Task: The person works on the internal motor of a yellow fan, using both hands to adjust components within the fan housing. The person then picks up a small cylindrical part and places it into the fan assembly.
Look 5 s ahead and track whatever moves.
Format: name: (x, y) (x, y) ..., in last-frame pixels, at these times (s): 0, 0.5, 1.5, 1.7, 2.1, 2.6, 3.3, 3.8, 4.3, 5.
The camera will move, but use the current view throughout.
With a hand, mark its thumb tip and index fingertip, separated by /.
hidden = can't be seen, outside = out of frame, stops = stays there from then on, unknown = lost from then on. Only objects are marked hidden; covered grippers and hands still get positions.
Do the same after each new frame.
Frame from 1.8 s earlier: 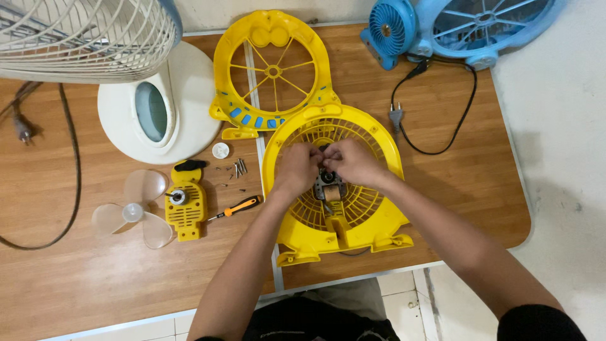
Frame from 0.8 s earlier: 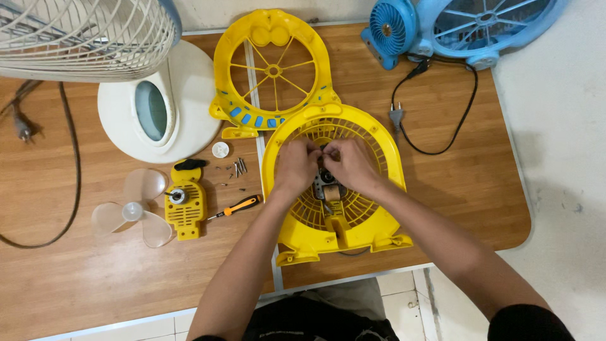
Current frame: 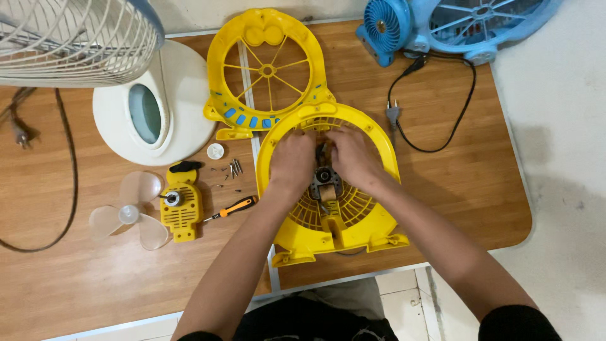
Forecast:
right hand: (334, 149)/(325, 136) (324, 156)/(329, 148) (322, 152)/(325, 147) (325, 152)/(324, 142) (324, 150)/(323, 141) (329, 153)/(323, 141) (330, 160)/(325, 147) (335, 154)/(326, 147) (333, 157)/(327, 145) (328, 151)/(324, 139)

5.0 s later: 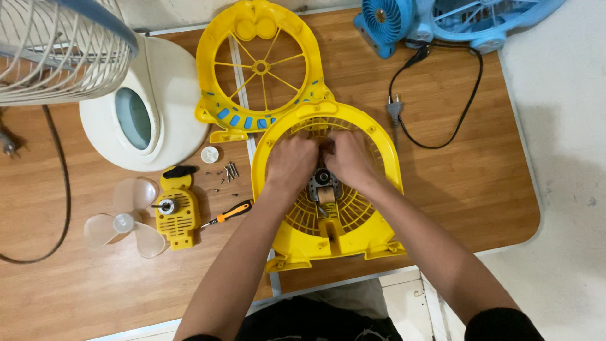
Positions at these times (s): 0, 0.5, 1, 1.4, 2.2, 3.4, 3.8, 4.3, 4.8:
left hand: (308, 151)/(307, 148) (312, 151)/(308, 151) (315, 149)/(311, 147) (313, 151)/(320, 141) (312, 151)/(313, 145) (306, 150)/(307, 144) (310, 149)/(313, 142) (310, 156)/(310, 153) (316, 153)/(307, 154)

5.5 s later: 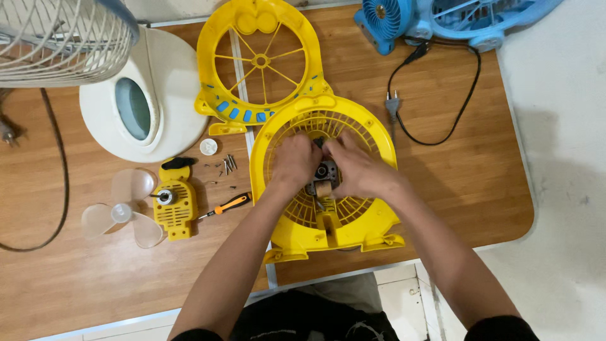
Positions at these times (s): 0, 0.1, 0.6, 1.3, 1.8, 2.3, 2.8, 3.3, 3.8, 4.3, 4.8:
left hand: (317, 147)/(308, 151) (317, 148)/(309, 152) (314, 149)/(311, 151) (315, 149)/(311, 149) (315, 148)/(311, 150) (303, 144)/(301, 141) (308, 143)/(310, 139) (314, 144)/(313, 136) stops
right hand: (329, 200)/(328, 157) (338, 209)/(330, 153) (331, 203)/(331, 159) (330, 204)/(328, 162) (330, 205)/(330, 163) (319, 189)/(329, 152) (325, 145)/(322, 134) (323, 144)/(323, 134) (322, 144)/(321, 137) (323, 146)/(320, 133) (326, 148)/(323, 138)

